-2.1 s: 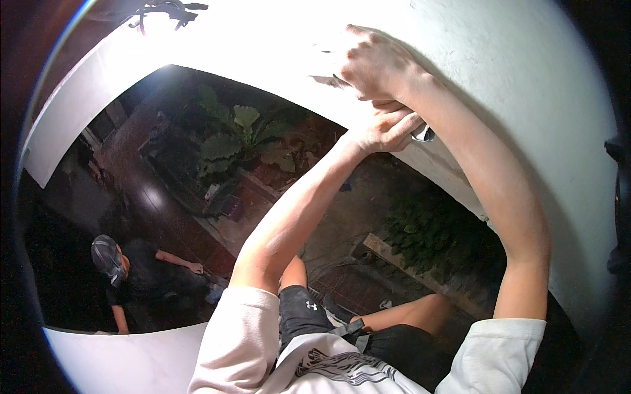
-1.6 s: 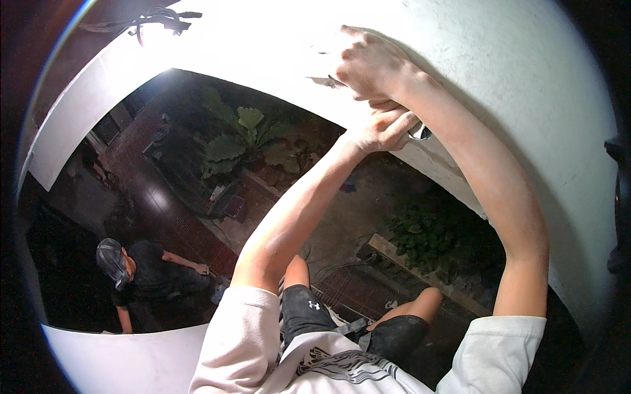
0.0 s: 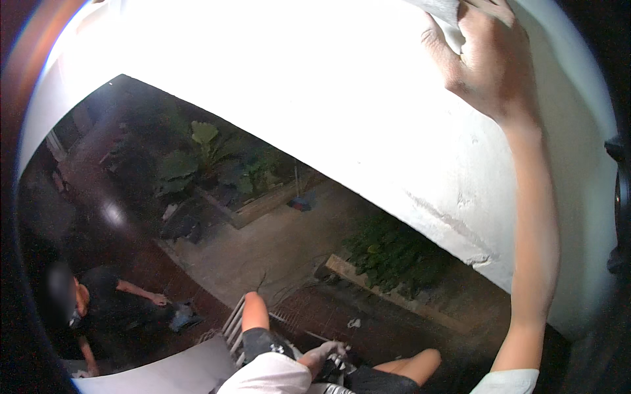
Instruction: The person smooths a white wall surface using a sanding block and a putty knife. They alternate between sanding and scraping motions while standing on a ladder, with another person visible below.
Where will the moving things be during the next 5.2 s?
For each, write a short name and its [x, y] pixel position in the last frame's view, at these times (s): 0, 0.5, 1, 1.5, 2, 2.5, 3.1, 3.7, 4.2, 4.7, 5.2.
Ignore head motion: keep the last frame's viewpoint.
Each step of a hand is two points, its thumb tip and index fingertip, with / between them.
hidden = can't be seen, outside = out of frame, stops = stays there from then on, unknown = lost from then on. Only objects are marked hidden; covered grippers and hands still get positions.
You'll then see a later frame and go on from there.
folded blue-gray sandpaper: [441, 9] [446, 16] [451, 24] [434, 8] outside outside outside outside outside outside [319, 95]
rolled gray sandpaper: hidden hidden hidden hidden hidden hidden hidden hidden [388, 307] [465, 258] [444, 240]
left hand: [341, 349]/[347, 341] [335, 350]/[342, 343] [332, 351]/[336, 345] [328, 347]/[331, 342] [314, 343]/[316, 339] [307, 340]/[308, 336] [293, 341]/[293, 338] [286, 345]/[287, 342] [377, 304]/[400, 290] [475, 260]/[505, 265] [453, 228]/[479, 238]

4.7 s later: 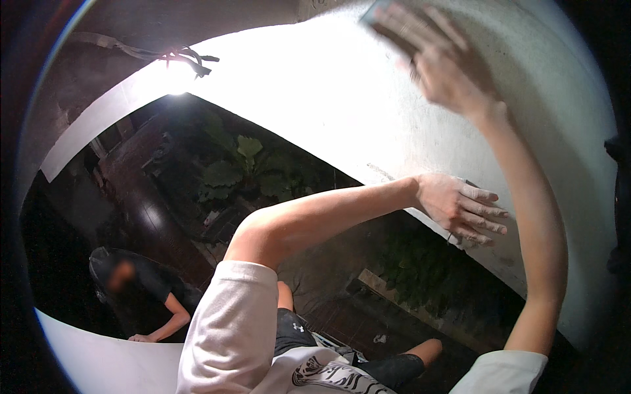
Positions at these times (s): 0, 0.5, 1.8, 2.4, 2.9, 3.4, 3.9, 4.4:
folded blue-gray sandpaper: [386, 28] [342, 121] [359, 54] hidden hidden [315, 139] [319, 92] [347, 125]
rolled gray sandpaper: [455, 236] [443, 227] [449, 227] hidden hidden hidden hidden hidden
left hand: [465, 239]/[490, 241] [449, 217]/[472, 224] [462, 219]/[482, 219] [449, 210]/[463, 201] [443, 208]/[456, 199] [440, 210]/[452, 202] [443, 213]/[454, 206] [445, 220]/[458, 215]
right hand: [410, 55]/[383, 39] [359, 126]/[348, 120] [369, 73]/[350, 58] [313, 100]/[303, 79] [310, 114]/[296, 95] [309, 130]/[311, 122] [301, 107]/[295, 82] [374, 148]/[336, 120]

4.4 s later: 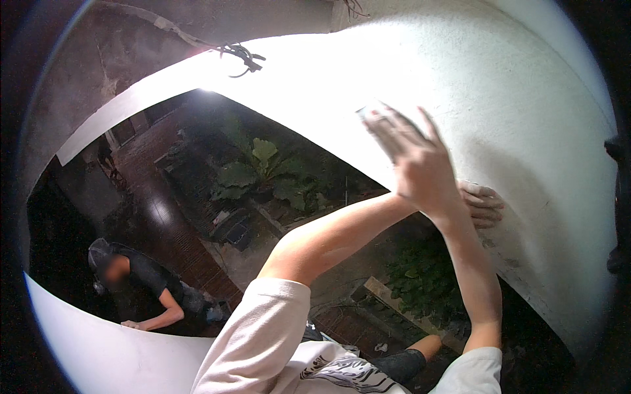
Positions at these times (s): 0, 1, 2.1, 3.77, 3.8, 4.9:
folded blue-gray sandpaper: [376, 126] [555, 208] [547, 213] hidden hidden [359, 176]
rolled gray sandpaper: hidden [460, 229] [480, 215] [470, 20] [470, 20] hidden
left hand: [458, 224]/[470, 220] [469, 229]/[493, 222] [491, 207]/[516, 207] [470, 22]/[453, 4] [471, 22]/[453, 4] [464, 12]/[448, 2]
right hand: [399, 150]/[367, 120] [533, 220]/[559, 203] [523, 223]/[545, 204] [356, 184]/[349, 165] [356, 183]/[349, 164] [351, 181]/[349, 160]

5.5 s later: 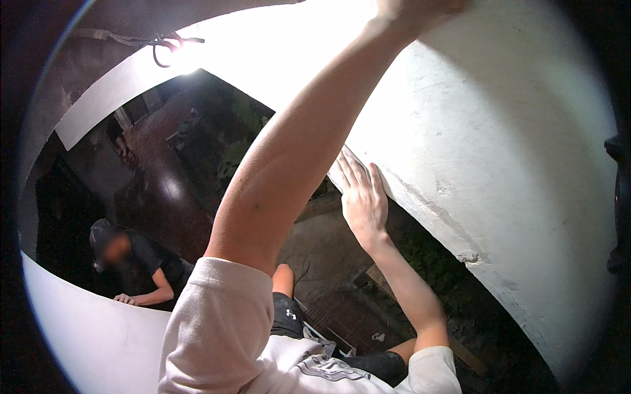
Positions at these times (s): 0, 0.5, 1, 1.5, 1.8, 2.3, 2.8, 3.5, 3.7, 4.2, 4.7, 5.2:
folded blue-gray sandpaper: [343, 169] [339, 161] [344, 163] [349, 165] [354, 169] [362, 175] [358, 168] [353, 159] [353, 163] [353, 172] [362, 168] hidden
right hand: [344, 188]/[337, 160] [341, 181]/[336, 152] [307, 138]/[303, 112] [351, 187]/[342, 156] [313, 156]/[313, 135] [364, 203]/[350, 169] [315, 159]/[322, 138] [338, 182]/[332, 150] [321, 162]/[326, 142] [340, 184]/[333, 159] [355, 189]/[353, 160] [332, 165]/[327, 138]

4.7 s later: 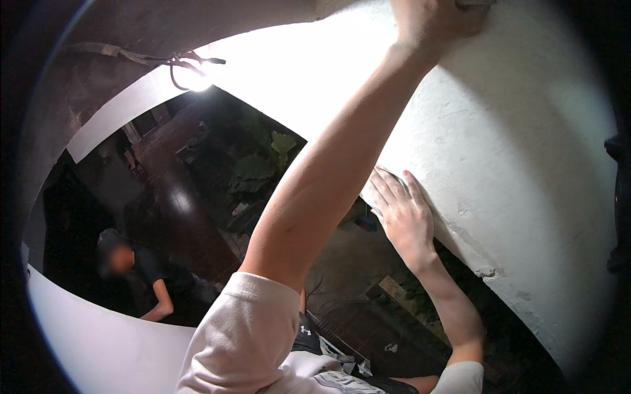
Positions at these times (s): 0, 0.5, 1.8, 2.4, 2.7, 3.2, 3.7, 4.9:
folded blue-gray sandpaper: [381, 189] hidden hidden [373, 189] [399, 210] [437, 243] [404, 194] [508, 266]
rolled gray sandpaper: [475, 3] hidden hidden hidden hidden hidden hidden [402, 189]
left hand: outside outside outside outside outside outside outside [412, 167]/[414, 135]
right hand: [375, 210]/[372, 182] [351, 187]/[345, 160] [330, 164]/[326, 136] [371, 212]/[367, 183] [324, 153]/[328, 135] [427, 265]/[428, 239] [396, 226]/[390, 191] [484, 280]/[497, 258]

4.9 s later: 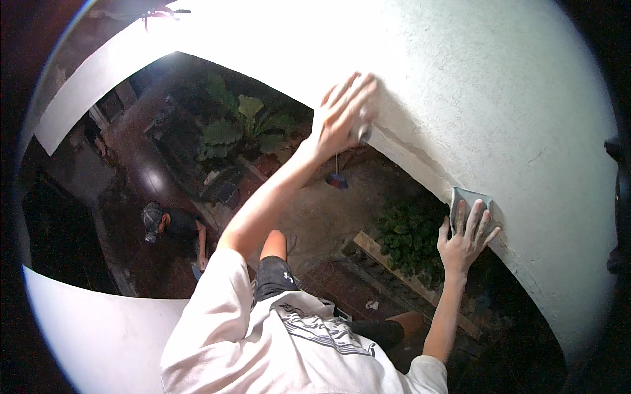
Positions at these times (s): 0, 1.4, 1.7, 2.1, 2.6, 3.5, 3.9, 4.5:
folded blue-gray sandpaper: [470, 208] [436, 179] [437, 194] [438, 190] [438, 189] [426, 173] [433, 192] [431, 192]
rolled gray sandpaper: [364, 132] [362, 187] [366, 187] [370, 189] [375, 190] [376, 191] [371, 146] [443, 83]
left hand: [373, 113]/[374, 84] [362, 194]/[384, 149] [366, 197]/[390, 156] [368, 196]/[390, 157] [371, 194]/[391, 157] [378, 193]/[391, 159] [365, 136]/[398, 107] [445, 74]/[447, 55]
right hand: [449, 220]/[459, 198] [430, 202]/[425, 176] [432, 214]/[426, 191] [433, 213]/[428, 188] [433, 211]/[427, 186] [425, 204]/[415, 174] [431, 217]/[422, 189] [423, 214]/[420, 188]

